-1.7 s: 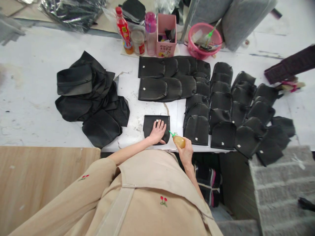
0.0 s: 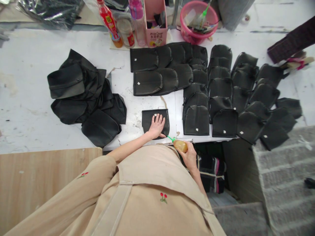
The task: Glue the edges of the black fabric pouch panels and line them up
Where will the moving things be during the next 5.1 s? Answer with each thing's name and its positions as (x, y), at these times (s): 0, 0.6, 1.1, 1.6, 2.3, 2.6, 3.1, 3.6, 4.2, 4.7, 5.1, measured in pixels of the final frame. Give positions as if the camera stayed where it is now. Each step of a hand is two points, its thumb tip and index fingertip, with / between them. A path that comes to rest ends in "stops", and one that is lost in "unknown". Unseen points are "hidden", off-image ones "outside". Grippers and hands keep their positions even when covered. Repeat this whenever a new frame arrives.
glue squeeze bottle with green nozzle: (181, 146) (181, 144) (187, 142) (183, 144) (181, 142) (181, 143) (181, 144) (180, 145) (180, 144) (176, 147) (173, 148)
left hand: (164, 137)/(164, 118) (164, 137)/(164, 119) (162, 135)/(164, 118) (166, 130)/(164, 115) (166, 130)/(164, 115) unknown
right hand: (177, 147)/(182, 142) (178, 146)/(181, 140) (186, 144)/(190, 140) (180, 146)/(187, 141) (178, 144)/(183, 139) (178, 145)/(183, 140) (178, 145)/(183, 140) (178, 146)/(183, 141) (177, 146)/(182, 142) (174, 148)/(178, 143) (170, 150)/(175, 144)

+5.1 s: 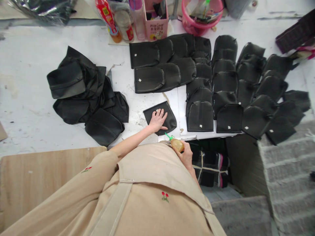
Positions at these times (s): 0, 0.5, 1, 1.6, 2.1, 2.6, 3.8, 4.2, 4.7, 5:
glue squeeze bottle with green nozzle: (177, 145) (173, 146) (171, 146) (180, 146) (185, 147) (180, 144) (175, 145) (172, 144) (167, 142) (164, 139)
left hand: (167, 129)/(167, 114) (160, 132)/(164, 118) (160, 131)/(164, 118) (162, 129)/(164, 116) (168, 126)/(166, 115) (167, 127)/(166, 116) (167, 127)/(166, 116) (157, 121)/(159, 117) (149, 119)/(148, 116) (148, 119)/(148, 117)
right hand: (174, 147)/(179, 142) (170, 148)/(175, 143) (167, 148)/(173, 143) (177, 147)/(183, 145) (181, 148)/(188, 145) (177, 145)/(183, 141) (172, 146)/(178, 142) (169, 145)/(175, 141) (164, 143)/(170, 139) (161, 141)/(167, 136)

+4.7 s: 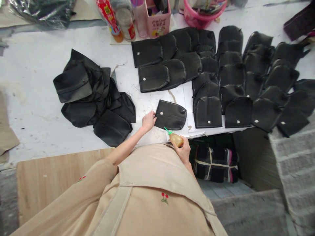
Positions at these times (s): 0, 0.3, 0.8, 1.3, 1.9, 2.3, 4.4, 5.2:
glue squeeze bottle with green nozzle: (176, 140) (173, 137) (168, 134) (165, 133) (180, 137) (200, 135) (183, 124) (183, 127)
black fabric pouch panel: (170, 115) (171, 115) (171, 115) (171, 115) (171, 116) (169, 114) (129, 57) (129, 57)
black fabric pouch panel: (127, 108) (127, 108) (127, 108) (127, 108) (127, 108) (127, 108) (125, 107) (144, 111)
left hand: (156, 118)/(155, 115) (155, 118)/(155, 116) (155, 118)/(155, 117) (155, 118)/(155, 117) (155, 118)/(154, 118) (158, 115)/(155, 115) (118, 83)/(116, 81) (146, 123)/(147, 123)
right hand: (173, 141)/(179, 136) (170, 140)/(175, 134) (165, 136)/(170, 130) (165, 135)/(167, 129) (178, 138)/(182, 134) (206, 136)/(199, 131) (186, 123)/(182, 123) (187, 127)/(184, 126)

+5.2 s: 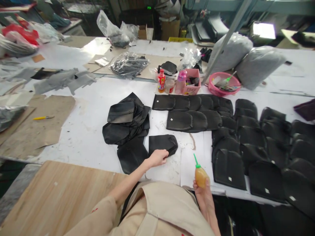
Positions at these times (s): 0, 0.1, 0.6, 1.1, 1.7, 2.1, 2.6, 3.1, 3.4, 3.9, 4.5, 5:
glue squeeze bottle with green nozzle: (201, 176) (203, 177) (205, 173) (207, 172) (207, 173) (206, 173) (209, 172) (217, 176) (226, 177) (222, 177) (212, 160) (209, 158)
black fabric pouch panel: (163, 145) (171, 158) (171, 161) (170, 158) (168, 155) (167, 154) (166, 153) (169, 154) (183, 165) (183, 160) (181, 159) hidden
left hand: (164, 158)/(165, 159) (165, 170)/(166, 171) (175, 176)/(175, 174) unknown
right hand: (206, 178)/(201, 175) (208, 178)/(203, 174) (210, 174)/(204, 170) (211, 172)/(204, 168) (210, 173)/(206, 170) (211, 172)/(205, 170) (214, 172)/(208, 170) (223, 176)/(215, 173) (233, 179)/(224, 176) (226, 179)/(223, 176) (211, 160)/(215, 155) (208, 158)/(210, 154)

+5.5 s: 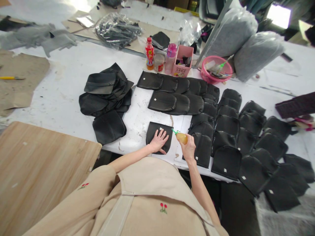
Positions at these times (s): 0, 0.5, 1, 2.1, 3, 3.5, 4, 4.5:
glue squeeze bottle with green nozzle: (182, 138) (182, 138) (181, 144) (180, 156) (178, 164) (178, 163) (183, 164) (185, 166)
right hand: (180, 138)/(184, 134) (180, 138)/(184, 135) (179, 144)/(183, 140) (177, 156)/(182, 153) (175, 164)/(180, 160) (175, 164)/(180, 159) (179, 166)/(185, 161) (181, 167)/(187, 163)

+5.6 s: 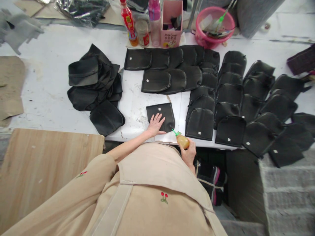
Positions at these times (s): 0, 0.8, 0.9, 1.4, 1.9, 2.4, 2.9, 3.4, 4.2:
glue squeeze bottle with green nozzle: (183, 141) (182, 139) (182, 140) (181, 142) (180, 140) (178, 141) (176, 141) (172, 139) (183, 140)
left hand: (165, 133)/(164, 118) (163, 131)/(162, 119) (161, 131)/(161, 120) (161, 132)/(161, 120) (161, 131)/(163, 120) (160, 132)/(162, 127) (159, 132)/(163, 126) (158, 131)/(163, 126) (165, 130)/(167, 123)
right hand: (181, 142)/(186, 137) (179, 141)/(184, 137) (179, 141)/(184, 137) (177, 143)/(183, 138) (177, 142)/(183, 138) (175, 143)/(181, 138) (173, 143)/(178, 138) (170, 140)/(175, 135) (180, 142)/(186, 138)

